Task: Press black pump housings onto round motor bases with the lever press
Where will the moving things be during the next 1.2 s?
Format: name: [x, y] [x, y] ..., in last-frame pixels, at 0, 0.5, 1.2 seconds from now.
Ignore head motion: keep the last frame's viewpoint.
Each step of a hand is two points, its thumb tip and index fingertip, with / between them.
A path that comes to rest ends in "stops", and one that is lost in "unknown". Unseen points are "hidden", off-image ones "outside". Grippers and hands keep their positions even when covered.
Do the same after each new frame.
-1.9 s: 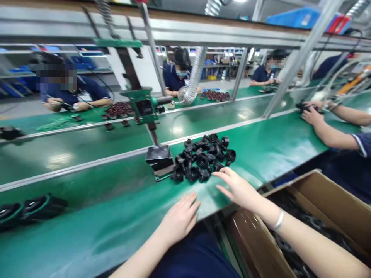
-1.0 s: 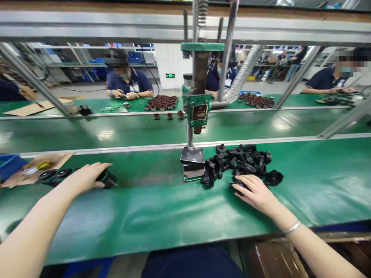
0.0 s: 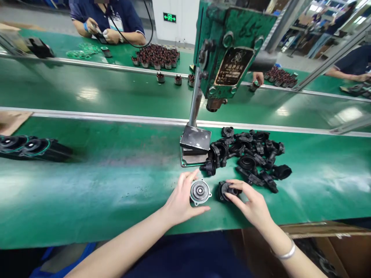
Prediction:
black pump housing: [228, 191] [213, 194] [205, 194]
left hand: [205, 206]/[197, 169] [206, 209]/[201, 179] [205, 208]/[203, 180]
right hand: [230, 195]/[231, 189] [212, 196]/[215, 190] [206, 200]/[208, 190]

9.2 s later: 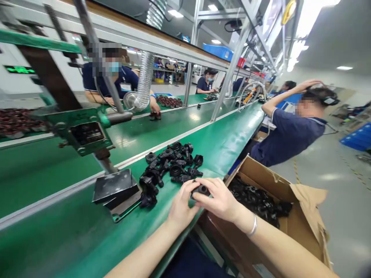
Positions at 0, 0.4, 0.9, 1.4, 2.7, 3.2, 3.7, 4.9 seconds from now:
round motor base with green seal: [197, 196] [216, 165] [208, 167] [219, 154] hidden hidden hidden hidden
black pump housing: [202, 189] [215, 159] [211, 162] [221, 149] hidden hidden hidden hidden
dark metal spacer block: [114, 186] [114, 186] [114, 186] [114, 186] [114, 186] [114, 186] [114, 186] [113, 197]
left hand: [201, 200]/[198, 183] [205, 206]/[212, 189] [202, 207]/[211, 192] [201, 209]/[210, 194] outside outside unknown
right hand: [201, 198]/[196, 191] [218, 163]/[217, 159] [207, 172]/[209, 159] [216, 160]/[214, 153] unknown

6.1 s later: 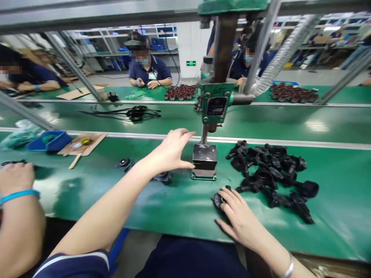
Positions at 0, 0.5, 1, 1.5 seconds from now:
round motor base with green seal: [164, 177] [187, 194] [201, 200] [200, 201]
black pump housing: [222, 200] [222, 202] [204, 191] [200, 191]
left hand: [193, 170]/[196, 137] [188, 205]/[194, 180] [205, 211]/[201, 184] [204, 210]/[201, 183]
right hand: [219, 217]/[219, 205] [223, 204]/[222, 196] [204, 193]/[207, 188] [201, 196]/[202, 188]

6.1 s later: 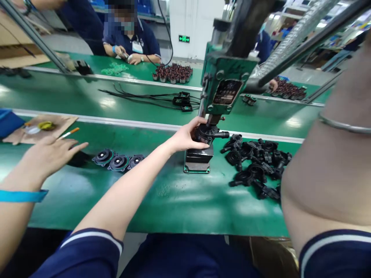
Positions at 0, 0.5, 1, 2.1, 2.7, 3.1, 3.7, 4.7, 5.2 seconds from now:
round motor base with green seal: [201, 141] [205, 141] [200, 194] [198, 199] [215, 199] hidden hidden hidden hidden
round motor base with green seal: [136, 162] [136, 162] [136, 162] [136, 162] [136, 162] [147, 165] [197, 186] [196, 185] [187, 186]
black pump housing: [208, 132] [212, 134] [210, 191] [206, 197] [227, 201] hidden hidden hidden hidden
black pump housing: hidden hidden hidden hidden hidden hidden [306, 202] [218, 178] [198, 182]
left hand: [209, 148]/[208, 125] [208, 150]/[207, 128] [210, 205]/[210, 180] [210, 206]/[200, 194] [205, 215]/[207, 185] [154, 166]/[157, 156] [202, 198]/[200, 167] [200, 198]/[197, 175] [199, 197]/[196, 173]

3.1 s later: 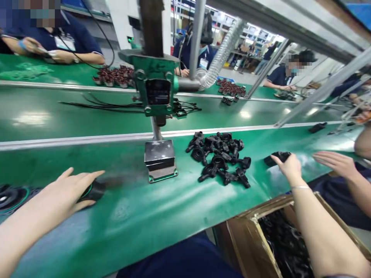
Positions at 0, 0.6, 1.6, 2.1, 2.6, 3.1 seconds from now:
round motor base with green seal: [90, 191] [161, 195] [160, 194] [149, 199] [150, 200] [156, 203]
black pump housing: hidden [254, 177] [181, 179] [160, 191] [162, 193] [166, 193]
left hand: [99, 189]/[105, 175] [169, 205]/[161, 174] [166, 207]/[160, 183] [165, 206]/[157, 182] [163, 206]/[161, 184] [165, 208]/[167, 187]

